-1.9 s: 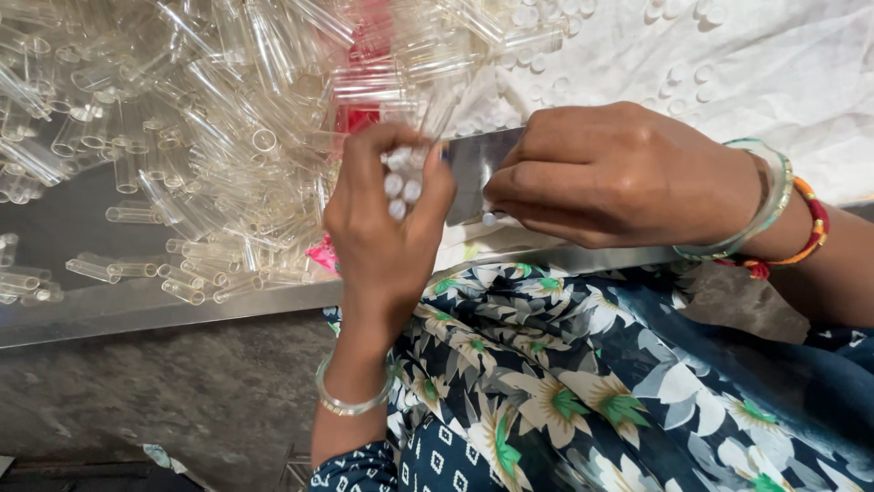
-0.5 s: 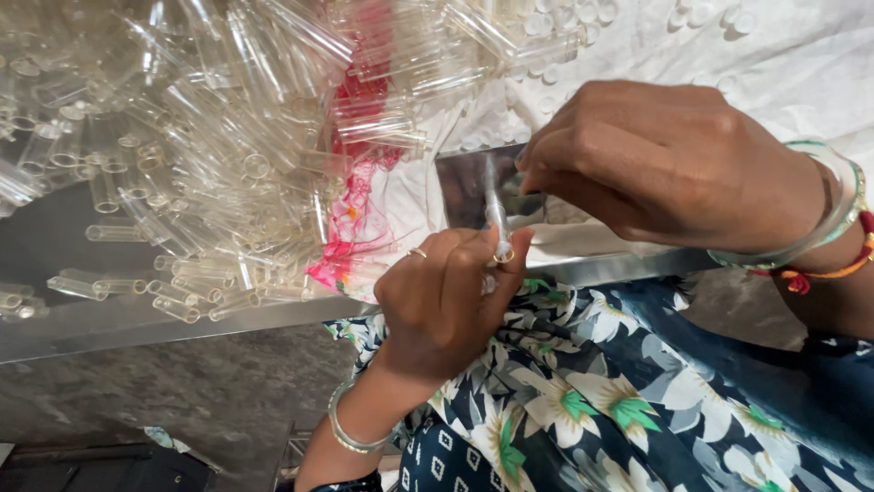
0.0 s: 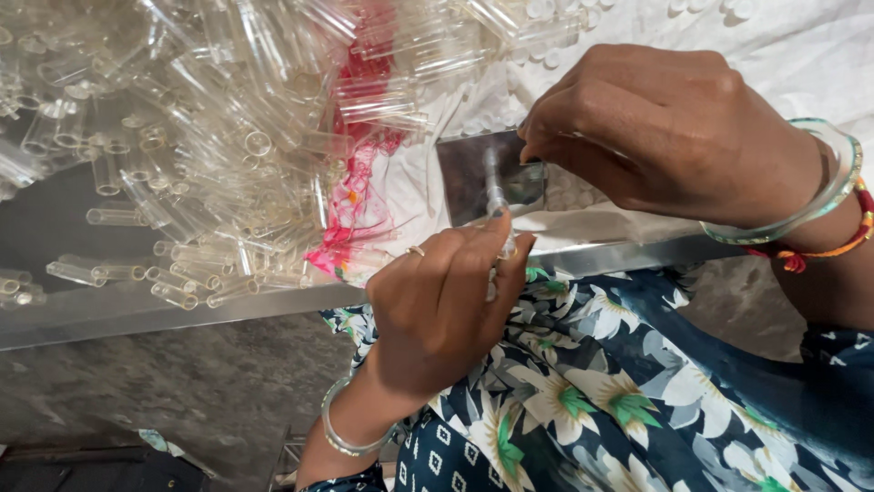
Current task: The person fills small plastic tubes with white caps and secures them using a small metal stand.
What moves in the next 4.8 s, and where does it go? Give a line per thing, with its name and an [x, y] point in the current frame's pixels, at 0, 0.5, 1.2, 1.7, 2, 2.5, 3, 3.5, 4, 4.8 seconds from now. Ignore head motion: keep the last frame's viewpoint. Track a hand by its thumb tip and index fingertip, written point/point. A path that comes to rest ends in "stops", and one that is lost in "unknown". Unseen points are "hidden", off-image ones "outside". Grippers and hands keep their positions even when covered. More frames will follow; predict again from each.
bunch of capped clear tubes: [492, 284] [492, 273] [484, 257] [373, 159] [400, 166] [484, 263] [480, 251] [404, 162] [404, 241] [477, 259]
clear plastic tube: hidden hidden hidden hidden hidden [499, 198] [500, 222] hidden hidden hidden
clear plastic tube: hidden hidden hidden hidden hidden hidden hidden hidden [439, 192] [498, 222]
small white cap: [507, 247] [505, 236] [500, 225] hidden hidden hidden hidden hidden hidden hidden
left hand: [523, 239]/[501, 211] [519, 227]/[500, 205] [528, 222]/[492, 210] [375, 132]/[360, 105] [414, 146]/[409, 77] [517, 238]/[497, 224] [521, 226]/[494, 221] [417, 128]/[400, 131] [445, 206]/[439, 175] [505, 230]/[490, 219]
right hand: [539, 157]/[544, 134] [541, 162]/[535, 129] [540, 151]/[528, 121] [536, 218]/[510, 197] [558, 234]/[522, 230] [544, 192]/[542, 158] [602, 137]/[585, 116] [581, 127]/[594, 109] [527, 249]/[507, 225] [580, 123]/[568, 99]

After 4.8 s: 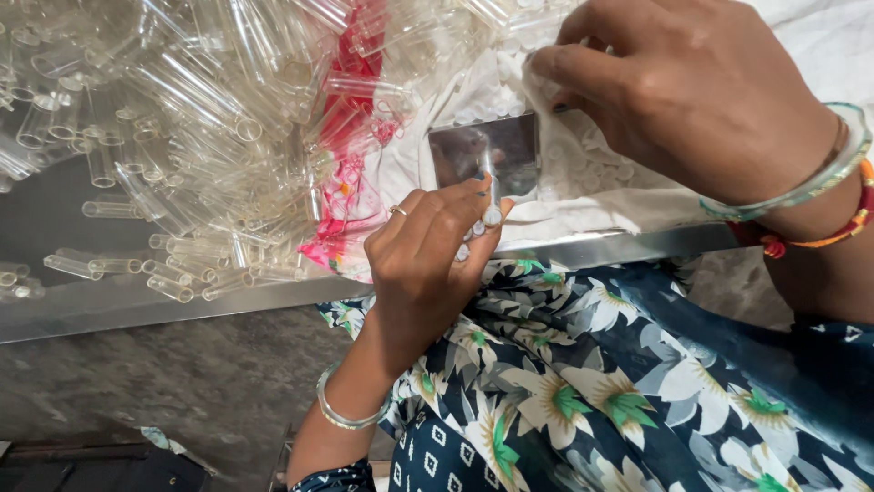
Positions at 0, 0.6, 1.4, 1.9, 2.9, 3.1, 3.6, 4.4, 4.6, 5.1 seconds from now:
bunch of capped clear tubes: [470, 239] [321, 184] [410, 283] [469, 250] [452, 99] [428, 132] [399, 257] [462, 242] [466, 240] [237, 203]
clear plastic tube: hidden hidden [472, 225] [492, 208] hidden hidden hidden hidden hidden hidden
clear plastic tube: hidden hidden hidden hidden hidden [459, 74] [451, 193] [487, 195] [491, 200] hidden
small white cap: hidden hidden hidden hidden hidden hidden [502, 189] [489, 211] [492, 212] hidden
left hand: [498, 210]/[482, 197] [374, 141]/[362, 121] [492, 257]/[461, 233] [510, 205]/[489, 201] [455, 79]/[448, 45] [446, 111]/[439, 65] [447, 217]/[417, 193] [506, 210]/[486, 199] [508, 211]/[485, 198] [290, 139]/[241, 130]
right hand: [570, 97]/[557, 72] [549, 111]/[544, 86] [517, 217]/[498, 187] [549, 88]/[545, 72] [573, 99]/[573, 86] [555, 113]/[537, 90] [543, 202]/[521, 181] [553, 101]/[504, 84] [567, 100]/[523, 82] [573, 90]/[542, 79]

